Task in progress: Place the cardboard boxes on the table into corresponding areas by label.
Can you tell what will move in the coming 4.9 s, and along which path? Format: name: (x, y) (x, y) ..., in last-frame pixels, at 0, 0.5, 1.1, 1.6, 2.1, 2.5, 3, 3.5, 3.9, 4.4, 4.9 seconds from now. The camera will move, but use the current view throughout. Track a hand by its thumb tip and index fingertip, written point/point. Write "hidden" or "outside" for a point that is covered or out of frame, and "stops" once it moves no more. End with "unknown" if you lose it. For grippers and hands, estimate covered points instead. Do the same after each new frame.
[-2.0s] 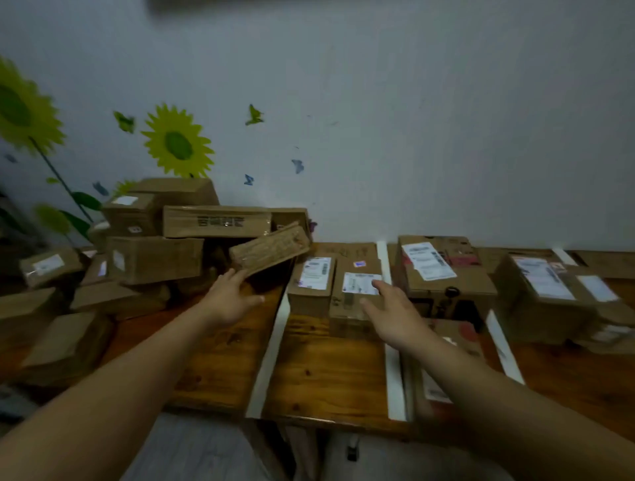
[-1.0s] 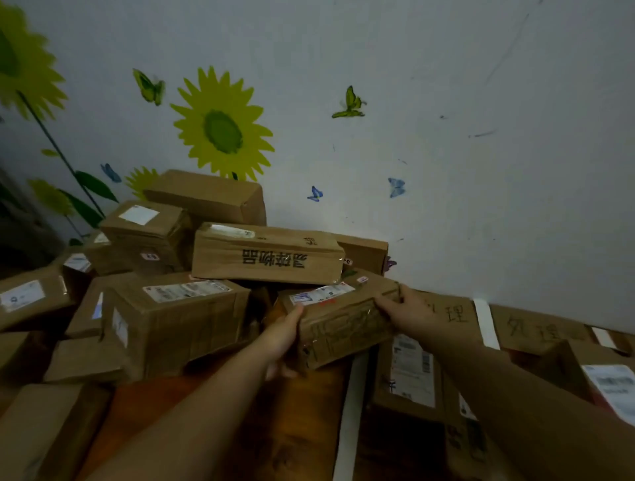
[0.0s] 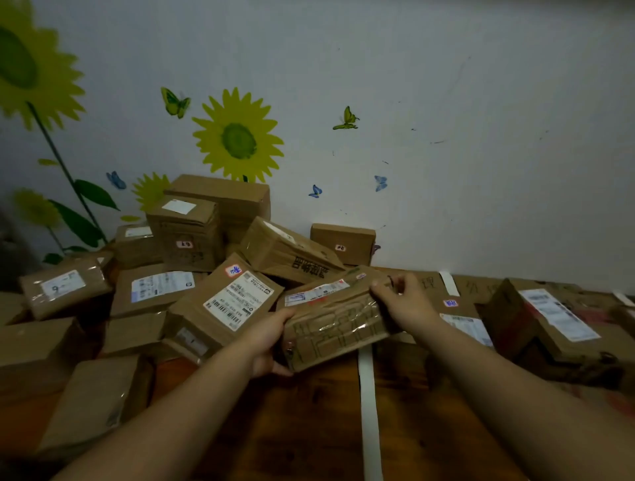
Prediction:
square cardboard box marked 9877: (334, 319) (376, 282) (476, 368) outside (439, 447) (441, 441) (442, 435) stops
long cardboard box with black Chinese print: (291, 254) (291, 254) (291, 254) (291, 254) (291, 254) (291, 254) (291, 254) (299, 260) (294, 276) (290, 276) (290, 254)
left hand: (296, 308)/(303, 316) (325, 349)/(305, 288) (470, 439)/(427, 378) outside outside/(421, 461) (438, 478)/(403, 417) (257, 329)/(241, 286) (265, 252)/(254, 234) (278, 221)/(256, 223) (269, 227)/(261, 216) (234, 216)/(233, 201)
right hand: (372, 279)/(383, 281) (430, 335)/(448, 302) (605, 458)/(605, 399) outside outside outside/(523, 455) (374, 336)/(385, 306) (327, 273)/(331, 261) (334, 246)/(335, 253) (336, 256)/(339, 266) (337, 247)/(348, 247)

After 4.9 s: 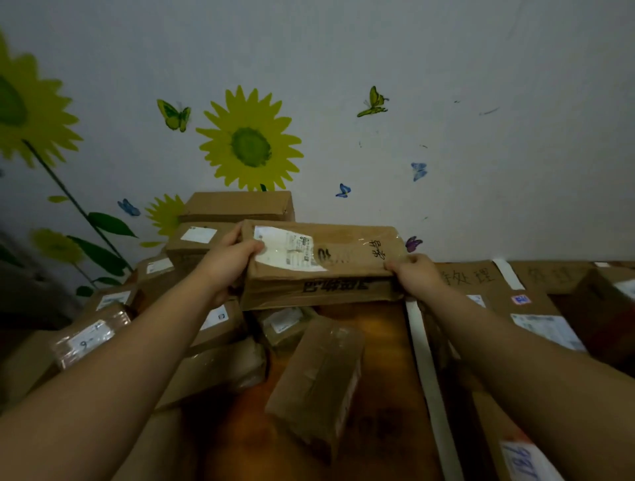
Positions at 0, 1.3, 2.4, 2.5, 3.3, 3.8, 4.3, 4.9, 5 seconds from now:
long cardboard box with black Chinese print: (323, 264) outside outside outside outside outside outside outside outside
left hand: (263, 245)/(257, 225) outside outside outside unknown

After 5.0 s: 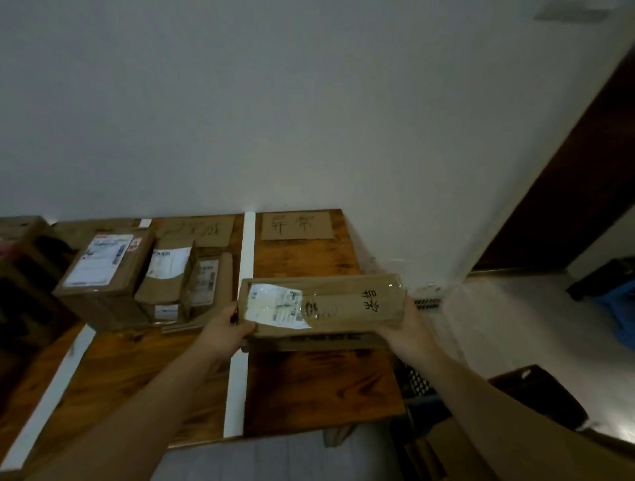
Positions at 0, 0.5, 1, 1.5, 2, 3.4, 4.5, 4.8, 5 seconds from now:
long cardboard box with black Chinese print: (321, 311) (321, 293) (312, 256) (312, 250) hidden hidden hidden hidden hidden
left hand: (252, 323)/(251, 305) (277, 300)/(264, 281) (271, 252)/(261, 238) (255, 244)/(237, 228) outside outside outside unknown
right hand: (369, 325)/(383, 301) (363, 291)/(380, 269) (347, 252)/(366, 239) (330, 233)/(344, 219) (23, 245)/(50, 222) outside outside unknown

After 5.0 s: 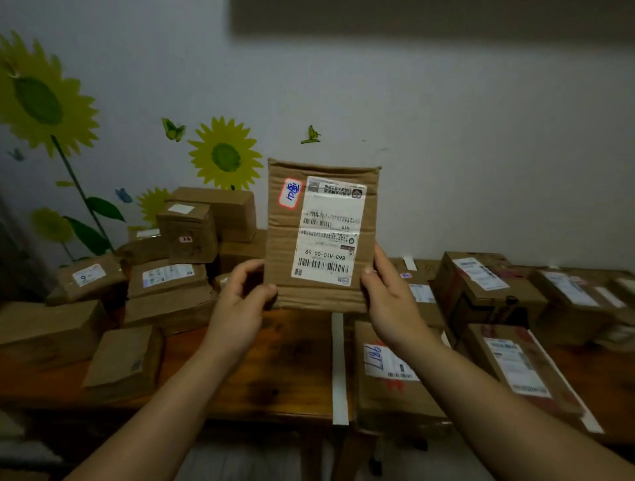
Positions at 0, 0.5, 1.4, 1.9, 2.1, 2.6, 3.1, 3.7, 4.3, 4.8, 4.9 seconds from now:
medium cardboard box with shipping label and red-blue sticker: (321, 236) (476, 272) outside outside outside outside outside outside hidden hidden hidden
left hand: (269, 283)/(273, 259) (423, 310)/(420, 273) outside outside outside/(634, 367) outside outside (618, 360)/(584, 332) (365, 348)/(333, 318) (236, 322)/(210, 301) (235, 306)/(215, 286)
right hand: (362, 261)/(355, 231) (520, 304)/(527, 264) outside outside outside outside outside outside/(613, 330) (445, 333)/(422, 305) (308, 298)/(300, 284) (301, 288)/(295, 279)

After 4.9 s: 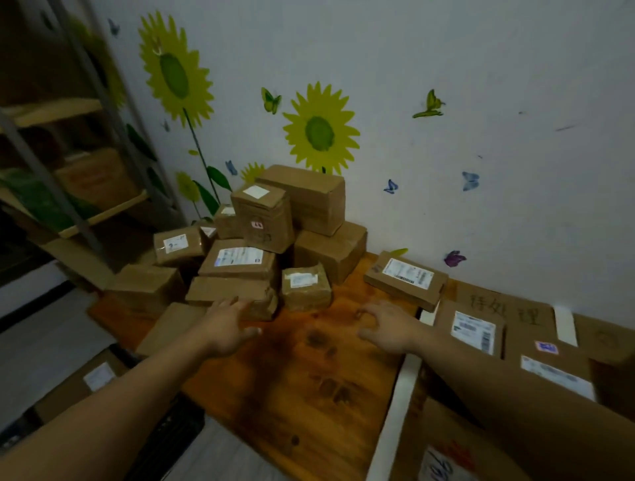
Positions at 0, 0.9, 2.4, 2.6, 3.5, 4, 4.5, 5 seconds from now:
flat cardboard box with barcode label and handwriting: (406, 279) (406, 277) (438, 219) (473, 263) hidden hidden hidden hidden
left hand: (261, 328)/(253, 294) (375, 276)/(378, 269) (308, 223)/(300, 190) (321, 254)/(327, 218) unknown
right hand: (351, 328)/(352, 308) (413, 297)/(421, 299) (499, 303)/(574, 242) (568, 397)/outside unknown

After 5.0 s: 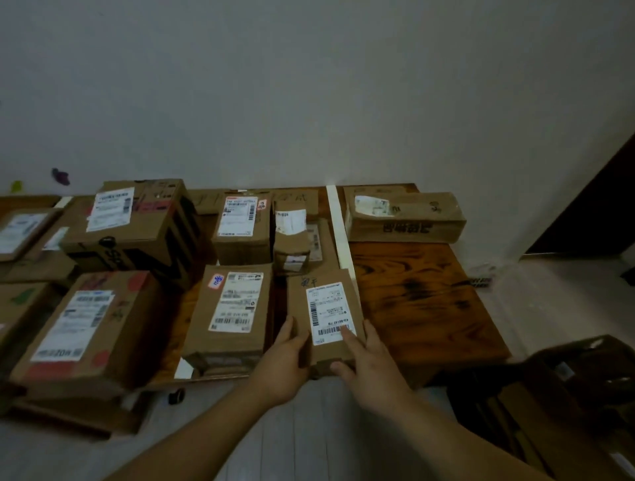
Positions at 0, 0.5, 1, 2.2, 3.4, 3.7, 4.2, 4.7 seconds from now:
flat cardboard box with barcode label and handwriting: (325, 317) (318, 318) (313, 326) hidden hidden hidden hidden hidden
left hand: (324, 365)/(321, 317) (296, 367)/(303, 328) (278, 326)/(271, 285) outside outside outside outside outside
right hand: (331, 360)/(342, 317) (328, 362)/(330, 330) (303, 318)/(308, 294) outside outside outside outside outside

